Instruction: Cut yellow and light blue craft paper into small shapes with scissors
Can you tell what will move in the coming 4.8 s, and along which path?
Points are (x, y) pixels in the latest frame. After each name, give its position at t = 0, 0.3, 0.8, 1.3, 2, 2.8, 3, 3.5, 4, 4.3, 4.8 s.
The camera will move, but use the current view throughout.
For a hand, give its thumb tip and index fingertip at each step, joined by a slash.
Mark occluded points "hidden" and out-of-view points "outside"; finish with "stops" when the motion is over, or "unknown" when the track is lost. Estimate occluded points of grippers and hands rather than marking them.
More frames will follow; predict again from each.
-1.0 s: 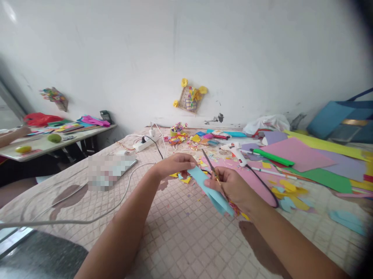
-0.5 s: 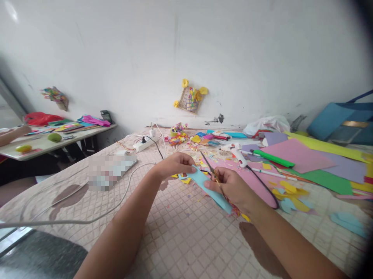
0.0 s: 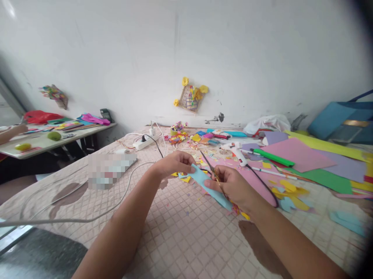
light blue paper strip: (210, 188) (210, 191) (211, 191) (210, 191) (211, 197) (210, 194) (209, 191) (201, 177) (206, 206) (207, 198) (209, 198)
gold-handled scissors: (214, 174) (214, 176) (214, 176) (214, 177) (213, 175) (213, 176) (214, 176) (224, 175) (208, 176) (208, 179) (209, 175)
left hand: (195, 172)/(194, 170) (202, 174)/(198, 179) (203, 176)/(194, 179) (205, 172)/(191, 180) (205, 177)/(192, 185) (200, 173)/(186, 178) (198, 171)/(183, 175) (189, 164)/(177, 170) (199, 188)/(193, 191) (203, 182)/(199, 185) (206, 179)/(200, 181)
right hand: (203, 185)/(215, 180) (202, 186)/(215, 182) (201, 185)/(215, 182) (201, 186)/(216, 183) (203, 183)/(214, 183) (202, 183)/(215, 184) (204, 185)/(216, 185) (216, 187)/(226, 185) (200, 181)/(205, 184) (200, 188)/(201, 184) (201, 186)/(203, 185)

